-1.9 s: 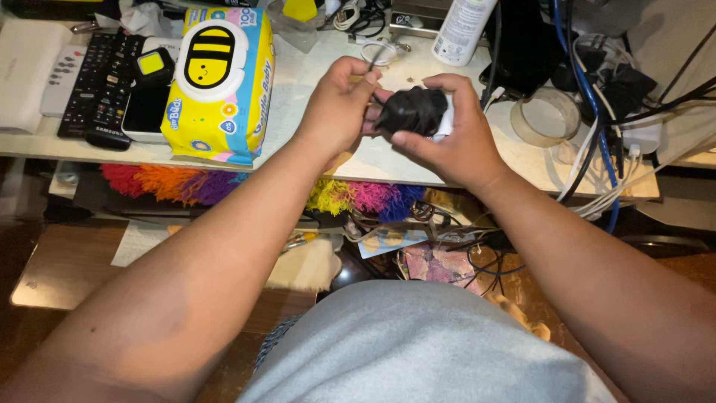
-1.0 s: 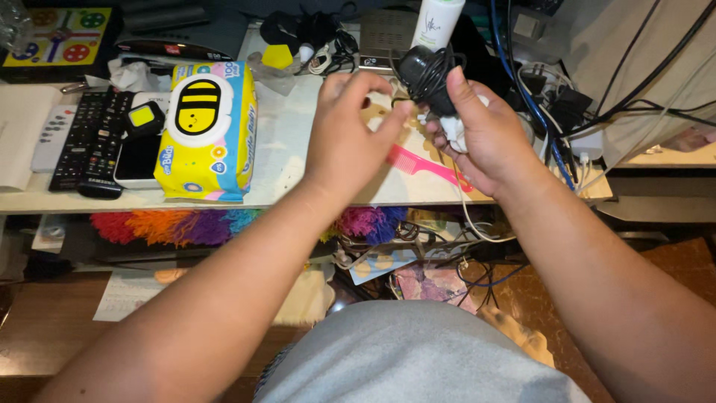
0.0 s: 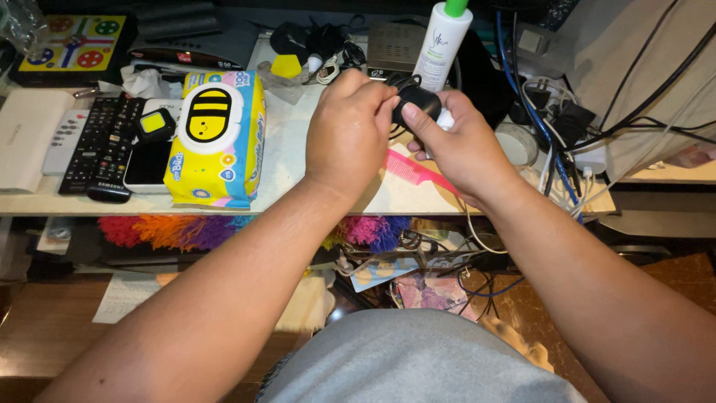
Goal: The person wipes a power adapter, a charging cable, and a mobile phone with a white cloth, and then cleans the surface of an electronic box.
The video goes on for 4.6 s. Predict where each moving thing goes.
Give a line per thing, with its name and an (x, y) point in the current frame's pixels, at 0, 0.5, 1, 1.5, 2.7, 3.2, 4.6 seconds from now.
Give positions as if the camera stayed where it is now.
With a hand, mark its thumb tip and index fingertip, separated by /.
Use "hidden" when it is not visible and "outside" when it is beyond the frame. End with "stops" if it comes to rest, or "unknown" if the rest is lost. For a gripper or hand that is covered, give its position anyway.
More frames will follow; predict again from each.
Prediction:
black power adapter with cord: (414, 101) (406, 106) (393, 110) (405, 128) (393, 105) (392, 110) (377, 140)
white cloth wipe: (445, 119) (440, 124) (430, 129) (436, 141) (451, 97) (447, 111) (345, 162)
left hand: (395, 102)/(392, 93) (355, 77)/(348, 74) (374, 139)/(356, 140) (342, 99)/(346, 97) (389, 141)/(366, 66) (393, 152)/(374, 91) (351, 122)/(374, 117)
right hand: (409, 110)/(417, 108) (400, 128)/(424, 88) (390, 135)/(411, 86) (400, 146)/(417, 105) (419, 114)/(415, 76) (423, 113)/(412, 81) (361, 195)/(336, 167)

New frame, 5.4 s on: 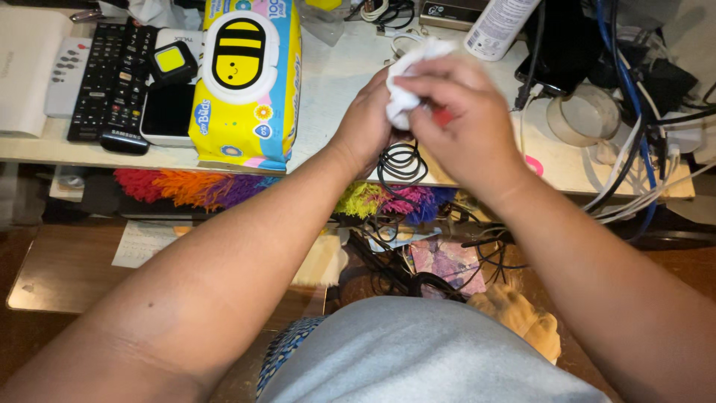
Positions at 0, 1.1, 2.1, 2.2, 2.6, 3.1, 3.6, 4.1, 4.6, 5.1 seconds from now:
black power adapter with cord: (412, 98) (417, 94) (421, 113) (424, 112) (420, 113) (417, 106) (417, 104) (421, 107) stops
white cloth wipe: (409, 81) (435, 95) (449, 115) (452, 117) (441, 96) (453, 71) (448, 72) (463, 72) (438, 93) (425, 94)
left hand: (392, 80)/(415, 66) (427, 126)/(421, 58) (423, 136)/(427, 90) (425, 134)/(432, 90) (425, 138)/(419, 96) (432, 131)/(411, 90) (432, 131)/(411, 91) (433, 128)/(413, 87) (430, 127)/(409, 86) (420, 136)/(407, 94)
right hand: (413, 109)/(396, 71) (433, 105)/(438, 89) (442, 119)/(452, 105) (446, 120)/(455, 105) (443, 103)/(450, 88) (449, 89)/(457, 75) (433, 118)/(438, 100) (463, 99)/(475, 64) (440, 119)/(428, 94) (446, 126)/(430, 100)

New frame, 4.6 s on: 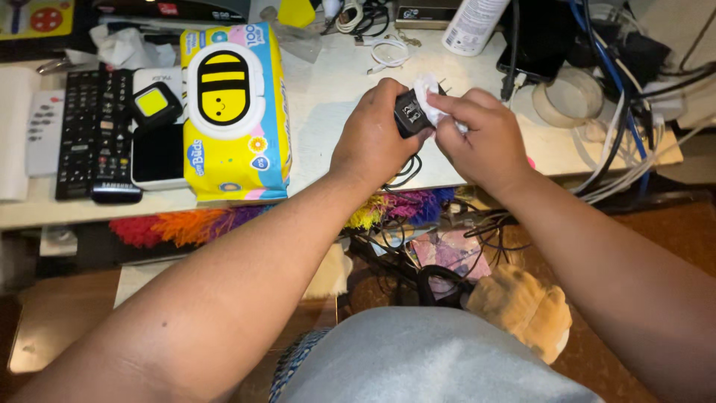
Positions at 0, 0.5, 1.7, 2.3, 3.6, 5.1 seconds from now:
black power adapter with cord: (415, 110) (416, 112) (418, 110) (421, 112) (418, 88) (422, 109)
white cloth wipe: (431, 101) (419, 103) (432, 120) (416, 143) (467, 89) (451, 105)
left hand: (426, 135)/(400, 96) (416, 144)/(399, 104) (417, 142)/(405, 105) (412, 135)/(404, 106) (423, 105)/(404, 70) (425, 135)/(413, 104)
right hand: (436, 127)/(421, 103) (442, 132)/(424, 110) (440, 131)/(432, 117) (430, 149)/(413, 138) (457, 105)/(474, 76) (444, 97)/(456, 90)

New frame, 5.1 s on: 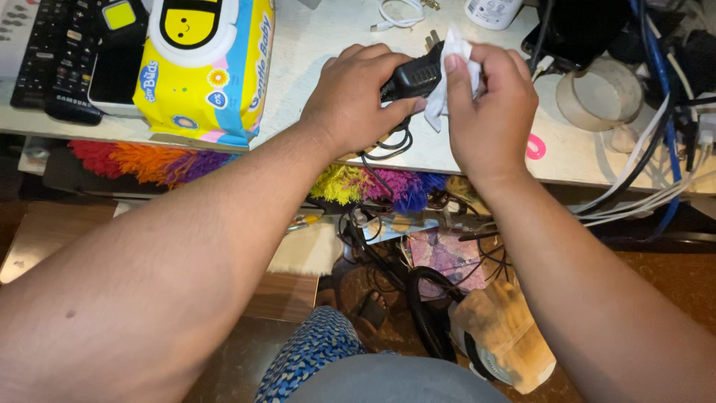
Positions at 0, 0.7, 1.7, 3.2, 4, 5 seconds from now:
black power adapter with cord: (420, 75) (413, 75) (414, 78) (423, 65) (406, 64) (405, 75)
white cloth wipe: (452, 73) (418, 65) (444, 43) (415, 74) (417, 74) (436, 40)
left hand: (418, 107)/(410, 68) (411, 109)/(401, 71) (417, 107)/(409, 68) (405, 114)/(405, 76) (406, 103)/(403, 34) (411, 104)/(405, 44)
right hand: (445, 61)/(460, 55) (420, 65)/(435, 50) (444, 44)/(462, 49) (423, 71)/(443, 76) (411, 80)/(450, 44) (435, 63)/(441, 53)

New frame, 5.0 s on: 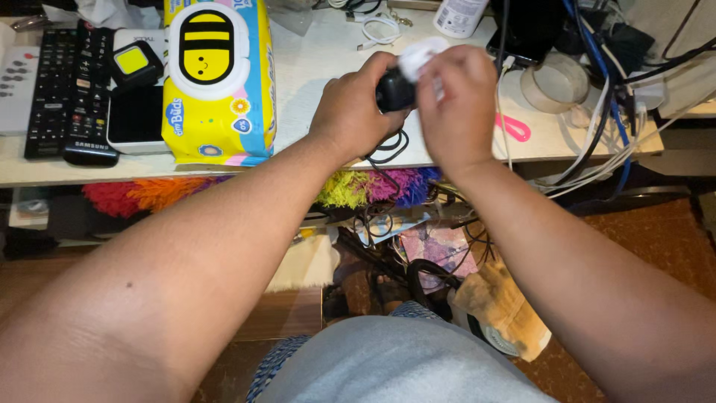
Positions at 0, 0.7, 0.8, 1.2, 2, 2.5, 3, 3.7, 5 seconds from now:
black power adapter with cord: (398, 90) (405, 91) (403, 88) (384, 95) (400, 69) (399, 60) (401, 87) (420, 84) (420, 84)
white cloth wipe: (423, 59) (431, 55) (423, 45) (385, 67) (448, 59) (432, 61) (429, 60) (401, 99) (450, 46)
left hand: (406, 113)/(396, 65) (397, 121)/(404, 64) (402, 116)/(400, 64) (399, 110)/(385, 72) (411, 94)/(389, 60) (403, 91)/(385, 44) (404, 108)/(397, 74) (392, 120)/(403, 80) (443, 117)/(419, 71)
right hand: (424, 78)/(428, 69) (430, 56)/(438, 52) (427, 51)/(433, 46) (384, 80)/(389, 69) (443, 56)/(449, 61) (425, 73)/(436, 76) (422, 63)/(430, 60) (399, 116)/(404, 110) (456, 68)/(458, 67)

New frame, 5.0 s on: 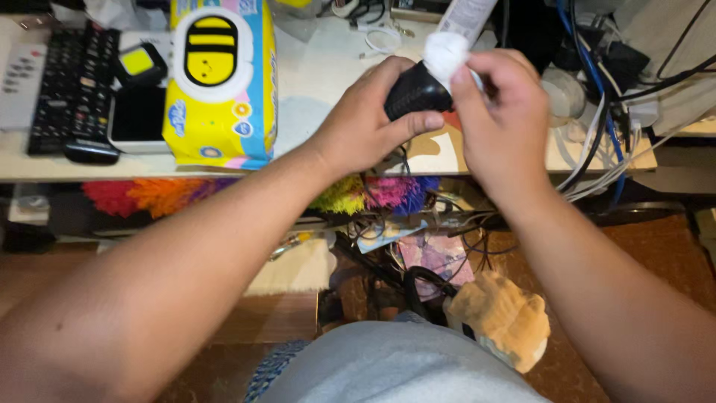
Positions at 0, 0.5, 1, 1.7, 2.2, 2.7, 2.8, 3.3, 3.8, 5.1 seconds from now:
black power adapter with cord: (418, 92) (485, 11) outside (498, 20) (449, 44) (433, 43) outside (446, 29) (419, 45) (513, 39)
white cloth wipe: (447, 56) outside (504, 57) outside outside (474, 8) (447, 66) (476, 66) (478, 73) (468, 67)
left hand: (441, 125)/(418, 79) (527, 18)/(499, 21) outside outside/(529, 12) outside/(474, 43) outside/(457, 16) outside outside/(447, 36) outside/(428, 43) (481, 6)/(449, 36)
right hand: (453, 77)/(456, 76) (588, 33)/(588, 31) (509, 87)/(529, 66) outside (547, 20)/outside (465, 71)/(491, 56) (450, 92)/(471, 79) (485, 88)/(500, 73) (481, 76)/(501, 70) (547, 28)/(513, 1)

